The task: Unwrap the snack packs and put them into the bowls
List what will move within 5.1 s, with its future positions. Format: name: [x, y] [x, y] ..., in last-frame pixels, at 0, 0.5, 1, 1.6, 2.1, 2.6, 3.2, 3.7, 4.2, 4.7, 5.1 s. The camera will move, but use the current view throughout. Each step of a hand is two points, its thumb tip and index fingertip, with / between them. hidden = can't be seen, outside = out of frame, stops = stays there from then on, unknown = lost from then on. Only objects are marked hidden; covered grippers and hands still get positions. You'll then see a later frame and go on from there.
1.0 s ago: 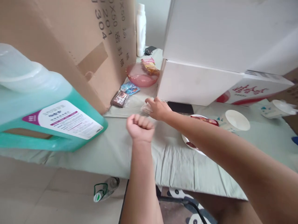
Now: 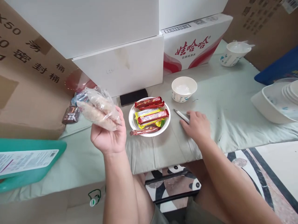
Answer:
clear plastic wrap: [100, 108] [115, 123] [147, 125] [152, 120] [149, 116] [147, 112] [125, 116] [161, 141] [176, 124] [142, 116] [130, 116]
beige snack pack with barcode: [103, 105] [115, 120] [145, 123] [148, 115] [145, 112] [142, 108] [124, 113] [156, 137] [161, 125] [143, 117] [134, 119]
beige snack pack with red print: [97, 116] [116, 126] [145, 130] [148, 124] [149, 118] [146, 115] [127, 119] [157, 142] [163, 131] [148, 123] [138, 124]
white utility knife: [183, 117] [174, 119] [175, 134] [181, 136] [167, 137] [159, 132] [189, 118] hidden hidden [201, 132] [201, 132]
left hand: [100, 114]/[98, 107] [94, 120]/[118, 111] [132, 128]/[144, 116] [153, 131]/[136, 110] [152, 127]/[133, 105] [150, 128]/[127, 105] [119, 131]/[103, 108] [164, 150]/[156, 121] [165, 139]/[152, 114] [135, 119]/[141, 110] [113, 118]/[129, 109]
right hand: [183, 118]/[187, 114] [171, 126]/[174, 126] [173, 146]/[167, 142] [178, 146]/[173, 140] [168, 138]/[163, 147] [160, 136]/[160, 150] [189, 121]/[188, 122] [173, 128]/[173, 133] [202, 119]/[196, 119] [170, 142]/[162, 148] [177, 134]/[174, 127]

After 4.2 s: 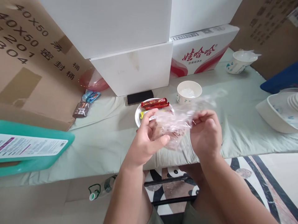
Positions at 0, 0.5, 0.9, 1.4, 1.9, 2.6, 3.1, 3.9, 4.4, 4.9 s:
clear plastic wrap: [181, 121] [149, 112] [138, 112] [155, 111] [160, 112] [161, 126] [115, 132] [92, 125] [93, 124] [109, 122]
beige snack pack with barcode: [167, 121] [151, 113] [142, 114] [156, 116] [161, 119] [161, 126] [170, 128] [154, 109] [156, 107] [156, 107]
beige snack pack with red print: [169, 128] [154, 121] [144, 121] [159, 124] [164, 127] [165, 131] [184, 135] [170, 104] [156, 124] [156, 124]
left hand: [170, 134]/[159, 111] [144, 114]/[149, 108] [125, 111]/[138, 105] [150, 113]/[151, 104] [155, 115]/[155, 107] [156, 119]/[160, 116] [99, 118]/[112, 126] [86, 128]/[86, 135] [87, 131]/[87, 136] [93, 125]/[76, 124]
right hand: [206, 118]/[200, 119] [174, 138]/[167, 142] [181, 131]/[178, 124] [167, 135]/[170, 127] [187, 126]/[186, 128] [172, 134]/[172, 125] [176, 137]/[171, 125] [163, 105]/[166, 100] [156, 123]/[153, 118] [162, 122]/[159, 119]

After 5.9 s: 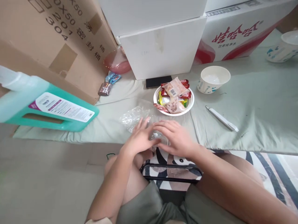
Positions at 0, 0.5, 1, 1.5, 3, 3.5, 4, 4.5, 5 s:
clear plastic wrap: [140, 121] [165, 138] [175, 142] [191, 158] [180, 134] [185, 141] [183, 137] [186, 135] [187, 140]
left hand: [159, 139]/[155, 122] [155, 154]/[156, 158] [158, 159]/[157, 163] [165, 166]/[167, 170] [153, 149]/[155, 151] [155, 143]/[155, 145] unknown
right hand: [163, 141]/[156, 128] [190, 148]/[184, 142] [190, 161]/[188, 145] [207, 171]/[203, 172] [208, 151]/[207, 152] [221, 143]/[215, 144] [215, 132]/[210, 135] stops

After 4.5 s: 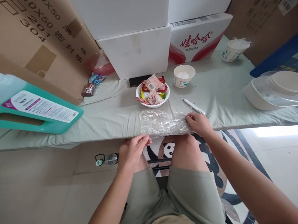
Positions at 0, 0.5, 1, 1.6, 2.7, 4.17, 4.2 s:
clear plastic wrap: [165, 123] [166, 127] [166, 128] [182, 140] [183, 118] [170, 122] [169, 121]
left hand: [150, 136]/[151, 141] [150, 136]/[150, 139] [147, 141]/[143, 142] [166, 149]/[172, 153] [174, 122]/[173, 126] [169, 123]/[169, 126] [167, 121]/[168, 122]
right hand: [187, 118]/[186, 122] [186, 118]/[186, 122] [197, 116]/[202, 111] [186, 145]/[181, 144] [200, 116]/[203, 109] [169, 120]/[172, 125] [170, 118]/[171, 122]

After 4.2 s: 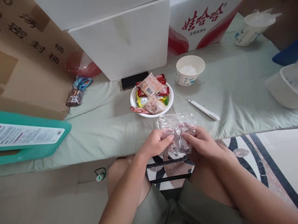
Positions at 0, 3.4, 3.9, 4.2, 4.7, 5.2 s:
clear plastic wrap: [176, 133] [187, 68] [187, 68] [200, 72] [199, 65] [197, 58]
beige snack pack with barcode: [151, 86] [151, 86] [154, 84] [163, 75] outside hidden
beige snack pack with red print: [155, 105] [155, 105] [155, 103] [162, 94] [224, 15] [258, 49]
white plastic bowl of snacks: [152, 98] [152, 95] [153, 98] [160, 89] [213, 24] [246, 57]
red snack stick pack: [151, 81] [151, 81] [155, 80] [163, 73] outside [249, 33]
paper bowl with teal pattern: [190, 70] [190, 70] [188, 66] [202, 70] [201, 60] [200, 49]
left hand: [175, 138]/[176, 137] [151, 115]/[146, 107] [156, 112]/[151, 113] [164, 102]/[157, 104] [235, 38]/[216, 38] [254, 60]/[250, 59]
right hand: [179, 134]/[180, 137] [181, 103]/[177, 97] [191, 81]/[189, 74] [205, 79]/[200, 77] [220, 70]/[218, 64] [244, 75]/[245, 72]

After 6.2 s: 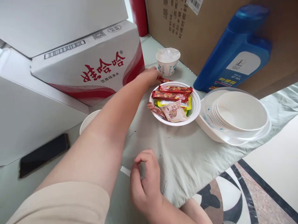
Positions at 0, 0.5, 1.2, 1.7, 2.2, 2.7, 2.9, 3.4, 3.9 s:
beige snack pack with red print: [174, 112] [174, 112] [174, 112] [174, 112] [178, 98] [171, 95] [176, 95] [175, 98] hidden
red snack stick pack: [163, 80] [159, 79] [157, 75] [182, 93] [187, 118] [172, 114] [178, 112] [171, 113] [182, 105]
left hand: [161, 86]/[161, 81] [158, 85]/[151, 83] [155, 83]/[153, 78] [172, 109]/[178, 93] [182, 120]/[184, 113] [160, 118]/[168, 111] [166, 114]/[171, 109] [184, 110]/[178, 98] [185, 120]/[188, 94]
right hand: [139, 168]/[135, 167] [128, 182]/[121, 183] [133, 167]/[128, 166] [165, 145]/[170, 137] [175, 143]/[181, 135] [173, 146]/[177, 138] [167, 147]/[172, 139] [169, 148]/[175, 140] [173, 146]/[178, 139]

